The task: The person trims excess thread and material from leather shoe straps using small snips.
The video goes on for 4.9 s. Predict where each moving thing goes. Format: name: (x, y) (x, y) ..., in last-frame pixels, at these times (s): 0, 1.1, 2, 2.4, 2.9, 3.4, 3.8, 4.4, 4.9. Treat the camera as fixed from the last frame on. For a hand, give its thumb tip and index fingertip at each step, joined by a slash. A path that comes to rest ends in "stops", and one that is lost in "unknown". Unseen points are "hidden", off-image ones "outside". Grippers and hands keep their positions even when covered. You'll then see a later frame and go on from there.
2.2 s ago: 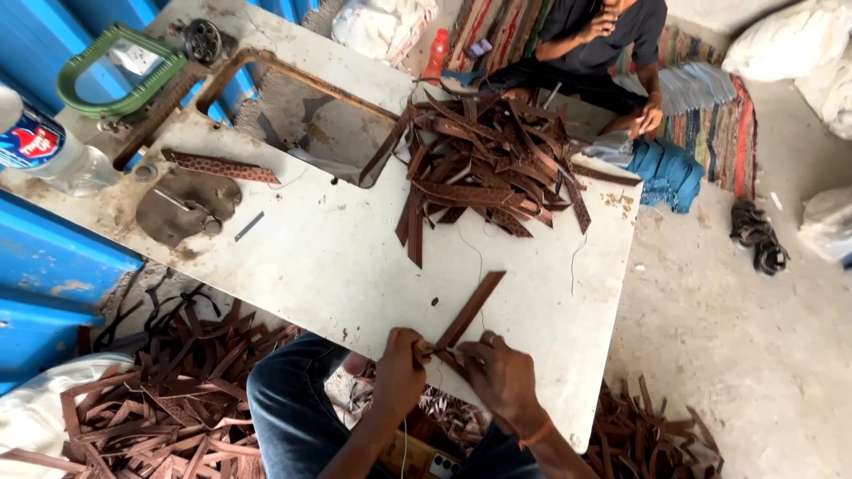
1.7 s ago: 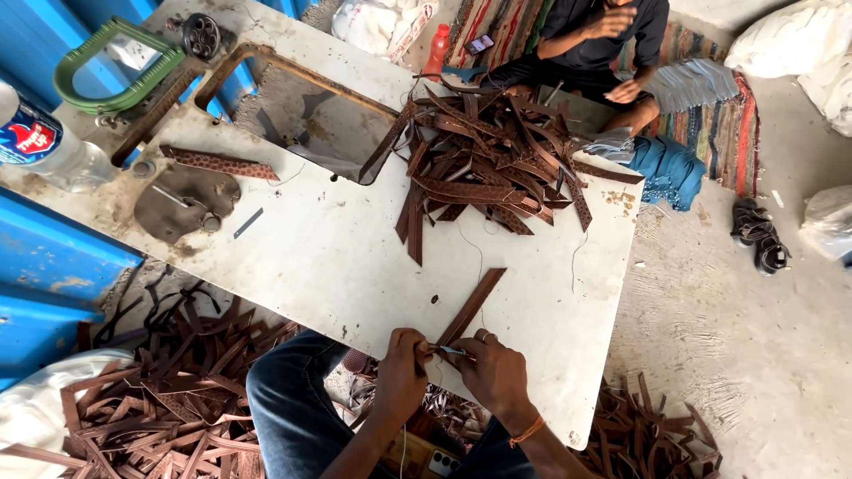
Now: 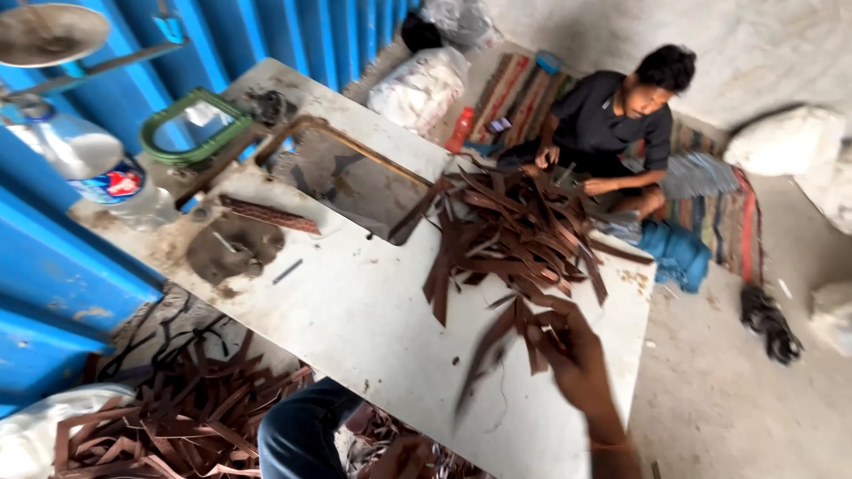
small metal thread snips: (546, 333) (505, 398) (520, 382) (490, 405) (496, 396) (482, 391) stops
brown leather shoe strap: (503, 333) (484, 370) (480, 354) (490, 359) (493, 362) (491, 362) (494, 364) (495, 363) (487, 356)
right hand: (529, 331)/(524, 314) (509, 404)/(505, 386) (497, 381)/(487, 385) (479, 395)/(475, 394) (489, 397)/(496, 378) (481, 395)/(482, 383) (488, 398)/(488, 383) stops

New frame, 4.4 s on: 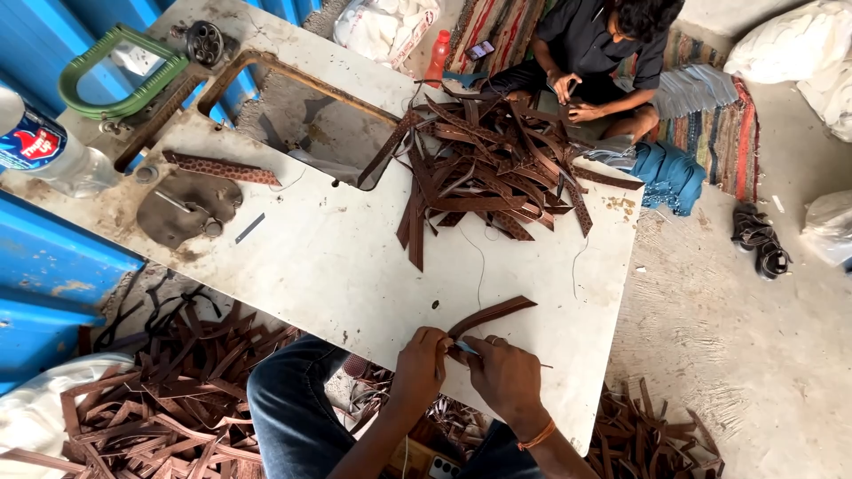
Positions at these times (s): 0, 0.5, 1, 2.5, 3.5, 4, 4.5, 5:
small metal thread snips: (465, 347) (460, 344) (460, 348) (452, 347) (483, 391) (466, 325) (450, 266) (478, 304)
brown leather shoe strap: (471, 321) (463, 315) (468, 317) (458, 317) (486, 359) hidden hidden hidden
brown leather shoe strap: hidden hidden hidden hidden hidden hidden (426, 238) (420, 300)
left hand: (443, 344)/(444, 341) (437, 344)/(438, 339) (437, 335)/(440, 338) (424, 338)/(425, 338) (379, 367)/(380, 361) unknown
right hand: (465, 354)/(464, 341) (464, 350)/(463, 343) (462, 354)/(460, 342) (458, 352)/(461, 344) (472, 394)/(474, 380) (354, 371)/(347, 355) (453, 271)/(454, 257) (518, 355)/(525, 333)

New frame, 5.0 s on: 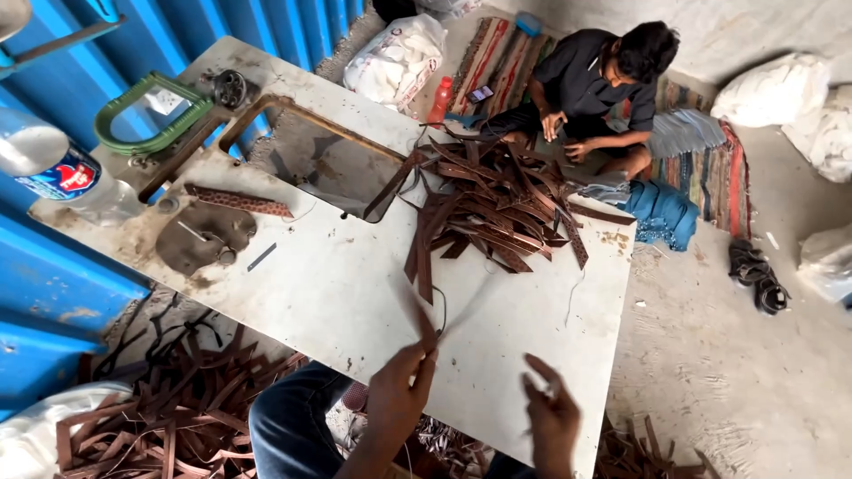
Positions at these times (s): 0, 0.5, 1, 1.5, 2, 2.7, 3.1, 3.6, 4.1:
small metal thread snips: (481, 331) (510, 373) (490, 380) (475, 390) (474, 377) (465, 377) stops
brown leather shoe strap: (425, 326) (446, 344) (451, 341) (468, 346) stops
left hand: (436, 361)/(440, 351) (431, 374)/(432, 356) (448, 374)/(442, 361) (449, 362)/(444, 366) (448, 366)/(445, 367) (444, 368)/(441, 367) (446, 368)/(443, 369) (443, 374)/(441, 370) (443, 367)/(439, 368)
right hand: (520, 382)/(527, 360) (505, 370)/(507, 356) (472, 381)/(473, 377) (472, 394)/(479, 381) (470, 382)/(478, 369) (467, 378)/(467, 371) (469, 380)/(472, 368) (471, 380)/(469, 368) (464, 382)/(468, 370)

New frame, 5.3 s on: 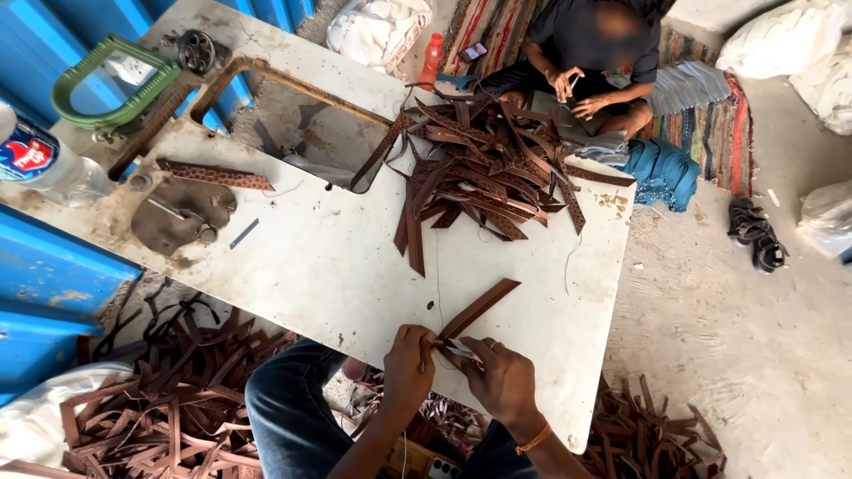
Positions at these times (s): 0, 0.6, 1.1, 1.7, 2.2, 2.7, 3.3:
small metal thread snips: (459, 350) (462, 344) (458, 364) (523, 353) hidden hidden (526, 375)
brown leather shoe strap: (462, 319) (463, 318) (469, 325) (514, 327) hidden hidden hidden
brown leather shoe strap: hidden hidden hidden (415, 231) (415, 231) (407, 295) (444, 321)
left hand: (430, 336)/(430, 337) (427, 335)/(431, 336) (429, 340)/(433, 344) (398, 385)/(401, 389) (442, 431)/(444, 434) (383, 384)/(388, 374) (445, 353)/(431, 361)
right hand: (459, 355)/(463, 342) (464, 352)/(464, 340) (450, 379)/(460, 359) (509, 358)/(516, 353) (377, 348)/(376, 332) (436, 371)/(441, 367) (509, 370)/(508, 362)

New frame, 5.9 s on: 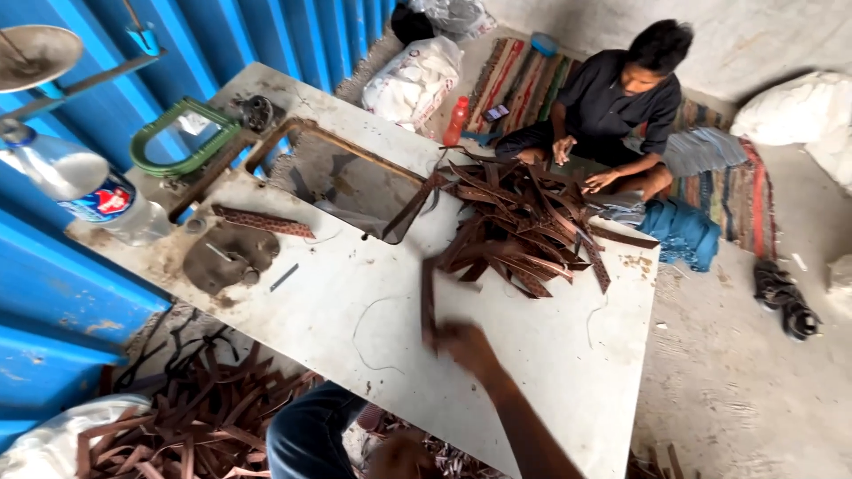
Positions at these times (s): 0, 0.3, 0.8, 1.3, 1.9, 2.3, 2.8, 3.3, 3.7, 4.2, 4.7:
small metal thread snips: hidden hidden (525, 388) (495, 407) (491, 404) (489, 398) (485, 398) (483, 395) stops
brown leather shoe strap: (429, 306) (456, 364) (482, 373) (486, 370) (488, 362) stops
right hand: (427, 336)/(437, 347) (481, 465)/(482, 458) (514, 393)/(523, 368) (480, 409)/(479, 409) (490, 412)/(494, 390) (488, 402)/(486, 387) (489, 402)/(487, 391) (488, 403)/(486, 387) (488, 397)/(485, 389) stops

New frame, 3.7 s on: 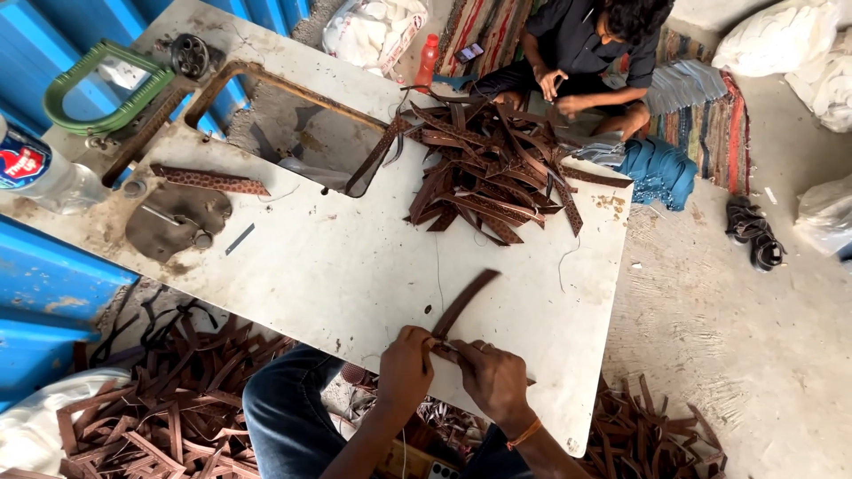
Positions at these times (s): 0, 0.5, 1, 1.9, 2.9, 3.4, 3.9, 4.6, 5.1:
small metal thread snips: (450, 347) (453, 347) (450, 344) (454, 348) (453, 353) (457, 354) (453, 347) (466, 350) (481, 384)
brown leather shoe strap: (450, 315) (451, 315) (453, 315) (452, 319) (456, 321) (455, 323) (454, 319) (454, 328) (466, 355)
left hand: (429, 345)/(427, 343) (430, 346)/(426, 346) (431, 353)/(429, 347) (422, 344)/(424, 339) (423, 342)/(423, 343) (419, 340)/(420, 340) (424, 345)/(421, 345) (416, 341)/(418, 343) (404, 360)/(411, 361)
right hand: (458, 351)/(456, 344) (457, 354)/(455, 339) (455, 351)/(453, 340) (453, 357)/(454, 344) (455, 362)/(455, 347) (455, 358)/(456, 343) (451, 354)/(457, 340) (457, 356)/(463, 336) (464, 382)/(471, 388)

